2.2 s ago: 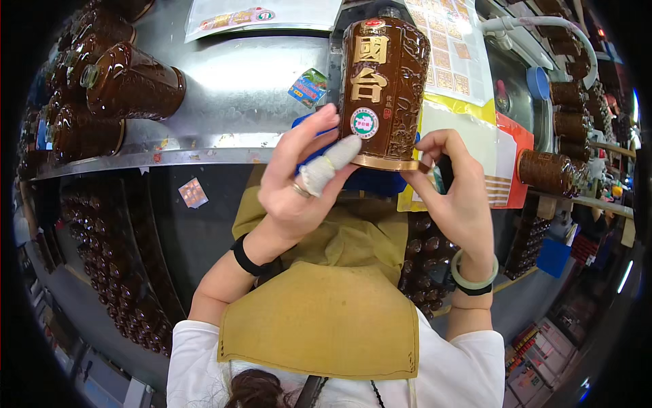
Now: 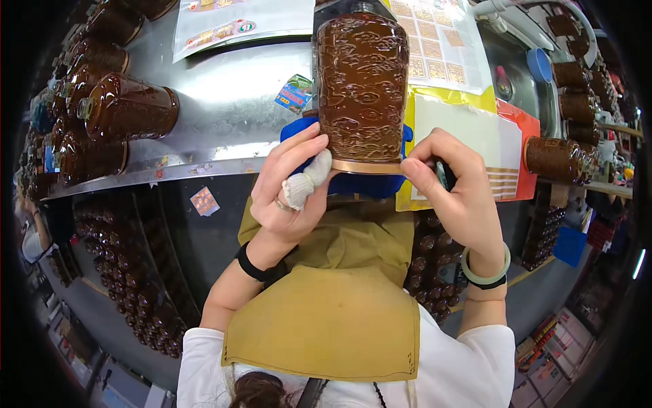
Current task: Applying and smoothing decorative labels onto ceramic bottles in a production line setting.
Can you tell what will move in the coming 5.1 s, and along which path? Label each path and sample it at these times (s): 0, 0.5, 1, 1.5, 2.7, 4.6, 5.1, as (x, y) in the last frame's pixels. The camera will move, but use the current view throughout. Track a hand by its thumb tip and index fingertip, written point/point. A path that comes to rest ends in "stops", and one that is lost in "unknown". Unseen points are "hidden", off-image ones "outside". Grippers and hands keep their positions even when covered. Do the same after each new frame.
black squeegee with green edge: (444, 175) (453, 176) (450, 184) (452, 180) (443, 173) (420, 169) (419, 168)
left hand: (336, 157)/(329, 146) (322, 165)/(344, 154) (342, 160)/(346, 146) (338, 162)/(344, 149) (349, 164)/(370, 158) (334, 159)/(328, 134) (332, 160)/(333, 134)
right hand: (405, 166)/(416, 168) (415, 166)/(426, 169) (408, 174)/(421, 176) (411, 174)/(424, 176) (405, 164)/(416, 167) (374, 160)/(394, 148) (373, 162)/(394, 150)

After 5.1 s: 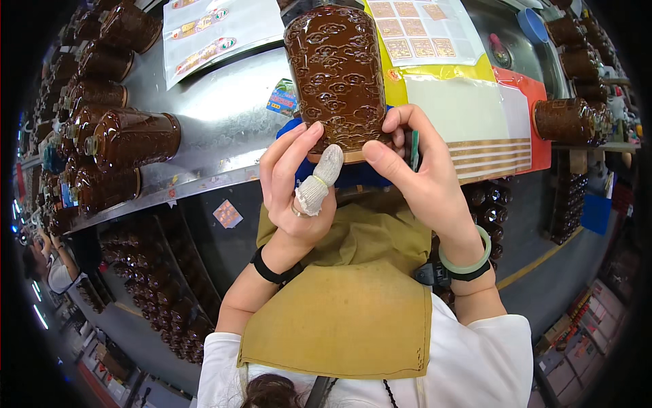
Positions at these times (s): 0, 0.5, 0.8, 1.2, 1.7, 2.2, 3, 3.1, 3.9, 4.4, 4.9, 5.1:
black squeegee with green edge: (413, 149) (411, 148) (412, 147) (412, 149) (422, 144) (433, 140) (405, 173) (403, 174) (391, 173) (424, 147) (390, 136) (374, 155)
thin gold strip decal: (352, 156) (348, 157) (348, 156) (349, 156) (360, 155) (359, 155) (347, 155) (370, 153) (358, 151) (344, 155) (325, 156) (321, 157)
left hand: (325, 156)/(316, 130) (320, 156)/(310, 130) (320, 156)/(310, 129) (319, 156)/(314, 131) (335, 159)/(336, 137) (340, 159)/(335, 130) (331, 150)/(325, 133) (346, 151)/(349, 138) (343, 146)/(348, 130) (322, 148)/(294, 120) (307, 146)/(281, 109) (307, 146)/(283, 106)
right hand: (362, 151)/(384, 136) (361, 148)/(380, 133) (361, 150)/(379, 132) (363, 146)/(380, 136) (387, 131)/(383, 127) (438, 118)/(436, 99) (403, 142)/(404, 137) (402, 142)/(402, 138) (395, 138)/(397, 136) (425, 125)/(423, 112) (390, 141)/(395, 123) (389, 169)/(387, 165)

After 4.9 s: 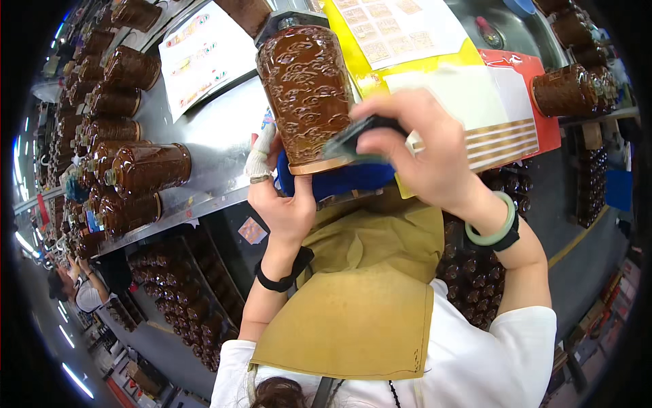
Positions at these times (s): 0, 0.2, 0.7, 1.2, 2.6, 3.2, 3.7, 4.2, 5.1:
black squeegee with green edge: (365, 140) (352, 161) (405, 94) (408, 105) (474, 7) (371, 77) (376, 81) stops
thin gold strip decal: (318, 166) (315, 168) (343, 160) (345, 157) (336, 167) (331, 169) stops
square gold character decal: hidden hidden hidden hidden (458, 11) (315, 95) (322, 98) stops
left hand: (301, 159)/(270, 129) (302, 159)/(273, 125) (308, 161)/(311, 150) (342, 165)/(352, 152) (322, 147)/(271, 99) (306, 103)/(268, 69) (299, 92)/(278, 67) (303, 93)/(281, 69) (297, 90)/(279, 70)
right hand: (367, 145)/(367, 127) (371, 172)/(364, 169) (393, 95)/(406, 75) (403, 97)/(410, 74) (452, 11)/(465, 10) (326, 87)/(344, 80) (325, 87)/(355, 76) (324, 93)/(353, 75) (319, 102)/(351, 75)

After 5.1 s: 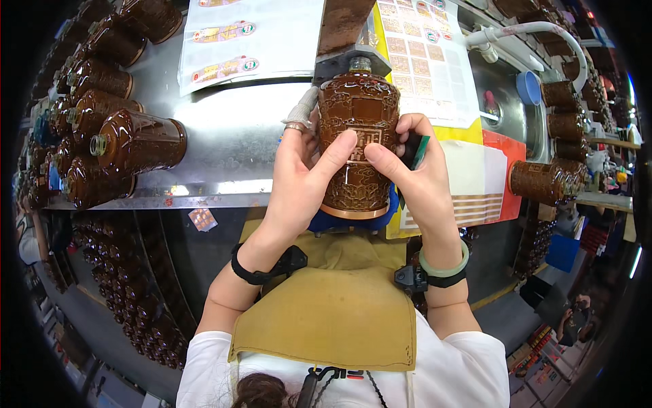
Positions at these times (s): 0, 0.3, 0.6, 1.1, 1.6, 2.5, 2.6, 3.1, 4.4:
black squeegee with green edge: (416, 152) (416, 151) (417, 150) (417, 149) (419, 148) (417, 143) (417, 144) (419, 111) hidden
left hand: (353, 133)/(326, 95) (354, 130)/(328, 94) (351, 127)/(327, 94) (348, 131)/(322, 91) (351, 140)/(320, 94) (353, 139)/(322, 92) (354, 140)/(322, 92) (374, 159)/(337, 99) (241, 132)/(275, 99)
right hand: (365, 150)/(394, 133) (365, 147)/(394, 131) (366, 147)/(395, 131) (372, 142)/(394, 132) (371, 144)/(395, 131) (373, 130)/(394, 131) (373, 130)/(395, 132) (420, 112)/(427, 81) (370, 165)/(357, 154)

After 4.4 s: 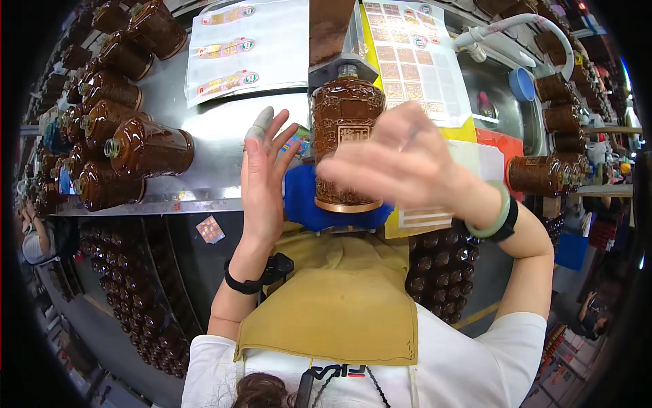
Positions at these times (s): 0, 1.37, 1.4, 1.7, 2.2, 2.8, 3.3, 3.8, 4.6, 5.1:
brown embossed bottle: (347, 139) (363, 190) (358, 191) (378, 191) (229, 175) (133, 77) (145, 73) stops
brown embossed bottle: (151, 150) (151, 150) (151, 150) (151, 150) (151, 150) (158, 198) (195, 216) (325, 191) (350, 142) (339, 143)
black squeegee with green edge: hidden (423, 131) (421, 134) (464, 184) (308, 133) (135, 47) (172, 97) (380, 174) (396, 138) (389, 131)
thin gold strip decal: (348, 207) hidden hidden hidden hidden (158, 105) (116, 142) hidden hidden hidden
long gold character decal with round emblem: (227, 83) (227, 83) (227, 83) (227, 83) (227, 83) (227, 83) (227, 83) (227, 83) (227, 83) (229, 67)
left hand: (240, 137)/(272, 108) (352, 207)/(327, 127) (351, 210)/(326, 128) (387, 238)/(369, 136) (218, 195)/(112, 177) (169, 191)/(147, 173) (173, 201)/(182, 164) (294, 142)/(321, 136) (287, 101)/(265, 82) (296, 99)/(294, 69)
right hand: (357, 161)/(343, 150) (389, 142)/(420, 116) (389, 146)/(421, 121) (405, 200)/(426, 180) (242, 134)/(243, 119) (135, 50)/(127, 52) (156, 119)/(156, 107) (339, 179)/(356, 111) (359, 140)/(380, 86) (339, 144)/(367, 90)

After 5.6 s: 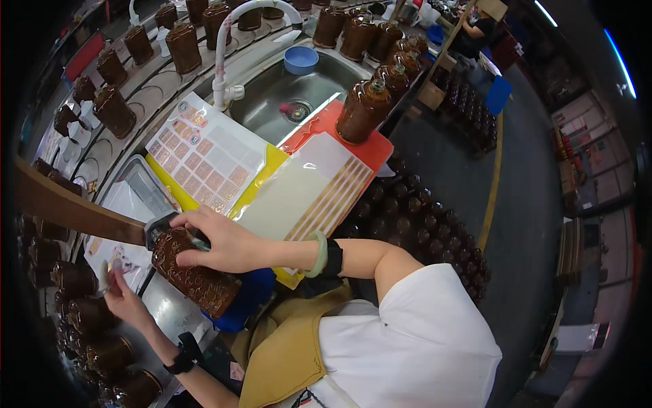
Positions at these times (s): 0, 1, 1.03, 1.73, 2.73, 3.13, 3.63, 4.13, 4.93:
black squeegee with green edge: (200, 241) (256, 83) (255, 86) (216, 151) (178, 239) (183, 241) (183, 245) (206, 230) (187, 229)
long gold character decal with round emblem: (117, 263) hidden hidden (182, 190) (165, 240) (170, 244) (170, 248) (173, 265) (185, 273)
left hand: (118, 269)/(109, 259) (242, 295)/(170, 276) (239, 294)/(167, 277) (229, 291)/(179, 275) (217, 298)/(167, 280) (220, 303)/(170, 281) (218, 299)/(163, 285) (228, 295)/(172, 278) (210, 281)/(175, 264)
right hand: (182, 259)/(178, 225) (245, 89)/(247, 81) (247, 93)/(249, 86) (198, 161)/(190, 156) (183, 241)/(164, 241) (188, 243)/(170, 242) (188, 244)/(172, 246) (194, 246)/(180, 250) (178, 251)/(165, 245)

